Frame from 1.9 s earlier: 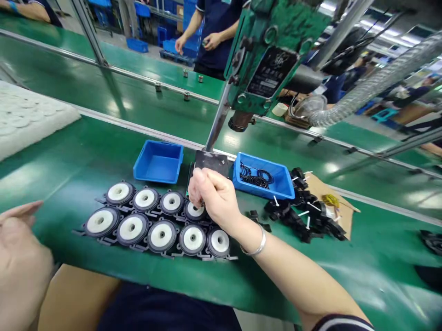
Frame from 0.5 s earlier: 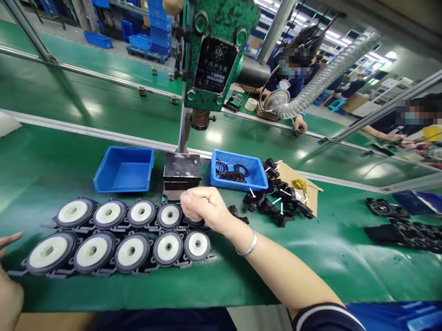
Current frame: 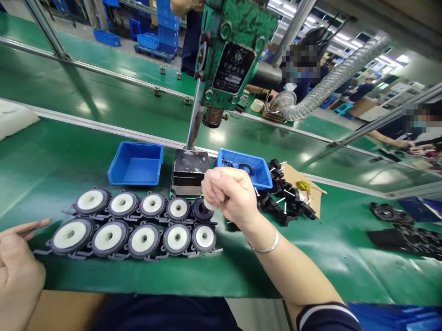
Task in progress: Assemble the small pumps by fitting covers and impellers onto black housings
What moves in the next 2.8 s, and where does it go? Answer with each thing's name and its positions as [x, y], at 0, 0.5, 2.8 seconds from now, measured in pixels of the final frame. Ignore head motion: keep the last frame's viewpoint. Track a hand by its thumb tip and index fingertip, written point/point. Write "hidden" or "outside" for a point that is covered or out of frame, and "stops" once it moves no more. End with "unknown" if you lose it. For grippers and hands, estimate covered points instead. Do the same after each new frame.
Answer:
white impeller rotor: [209, 201] [211, 234] [235, 291]
right hand: [209, 172]/[225, 200] [240, 206]/[257, 248] unknown

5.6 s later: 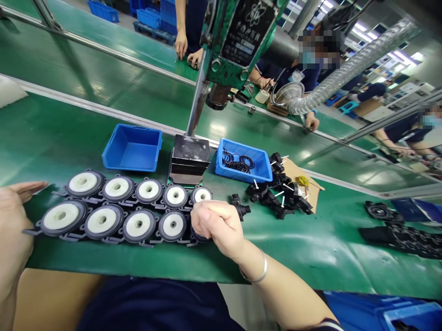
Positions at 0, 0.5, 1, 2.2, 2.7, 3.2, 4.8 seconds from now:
metal-handled awl: hidden hidden hidden outside [258, 329] [275, 319] hidden
white impeller rotor: hidden [210, 222] [221, 270] [230, 296] [227, 300] [235, 283] [202, 229]
right hand: [198, 212]/[211, 236] [226, 196]/[239, 232] [275, 259]/[284, 301] outside outside outside [206, 210]/[216, 237]

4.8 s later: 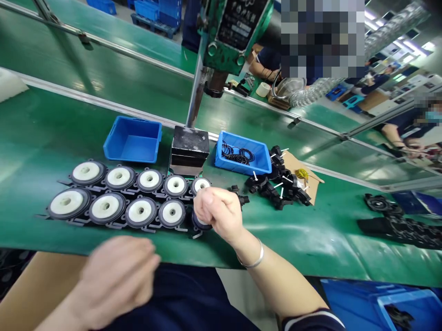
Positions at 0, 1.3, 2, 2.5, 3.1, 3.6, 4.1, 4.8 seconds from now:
right hand: [204, 195]/[214, 221] [151, 192]/[166, 218] [105, 169]/[130, 207] [102, 184]/[122, 214] [41, 153]/[68, 197] [47, 167]/[69, 203] outside outside

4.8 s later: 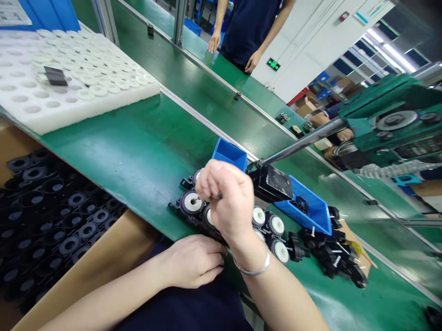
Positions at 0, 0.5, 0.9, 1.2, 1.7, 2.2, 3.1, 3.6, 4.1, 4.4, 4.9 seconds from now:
white impeller rotor: [281, 251] [281, 251] [281, 251] [281, 251] [281, 251] [281, 251] [282, 274] [285, 271] [284, 279] [281, 278] hidden
black pump housing: [279, 254] [279, 254] [279, 254] [279, 254] [279, 254] [260, 249] [273, 276] [276, 271] [273, 278] [270, 277] [274, 277]
black pump housing: [275, 226] [275, 226] [275, 226] [275, 226] [275, 226] [263, 221] [259, 220] stops
black pump cover with white shaft: [296, 248] [296, 248] [296, 248] [296, 248] [296, 248] [296, 248] [307, 262] [316, 265] [321, 280] [311, 277] [295, 278]
left hand: [222, 270]/[224, 266] [221, 269]/[223, 270] [218, 265]/[225, 268] [216, 264]/[224, 265] [213, 251]/[239, 230] [204, 219]/[224, 194] [273, 283]/[295, 267] [279, 285]/[285, 253] [282, 296]/[285, 250] [281, 295]/[285, 252] [282, 293]/[291, 258]
right hand: [210, 161]/[218, 197] [228, 133]/[229, 157] [222, 154]/[227, 165] [351, 217]/[331, 220] [297, 287]/[323, 273] [246, 262]/[273, 224] [323, 265]/[312, 258] [338, 267]/[314, 254] [331, 281]/[322, 270] [315, 279]/[312, 269] [291, 284]/[298, 274]

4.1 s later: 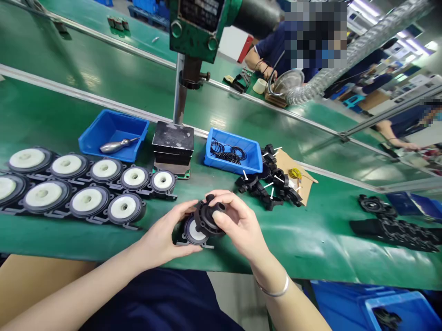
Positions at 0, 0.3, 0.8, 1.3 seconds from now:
black pump cover with white shaft: [210, 217] [206, 219] [202, 226] [202, 228]
left hand: [198, 248]/[196, 202] [198, 247]/[197, 204] [197, 245]/[200, 208] [195, 244]/[203, 214]
right hand: [214, 214]/[212, 207] [206, 219]/[206, 210] [197, 233]/[199, 220] [198, 234]/[204, 220]

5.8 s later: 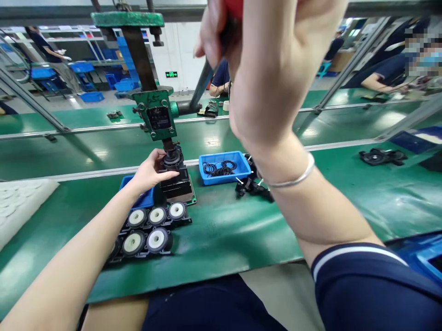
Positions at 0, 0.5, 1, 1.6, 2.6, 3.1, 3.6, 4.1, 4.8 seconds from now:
white impeller rotor: [177, 211] [177, 211] [177, 211] [177, 211] [177, 211] [177, 211] [177, 211] [193, 220] [220, 234]
black pump housing: [172, 165] [191, 201] [211, 242] [243, 249] [339, 205] [400, 174] stops
black pump housing: [178, 214] [178, 214] [178, 214] [178, 214] [178, 214] [178, 214] [178, 214] [217, 235] [219, 239]
black pump cover with white shaft: [172, 154] [192, 193] [214, 236] [250, 241] [345, 196] [402, 167] stops
black pump cover with white shaft: hidden hidden hidden hidden hidden hidden [309, 200] [246, 209] [228, 212]

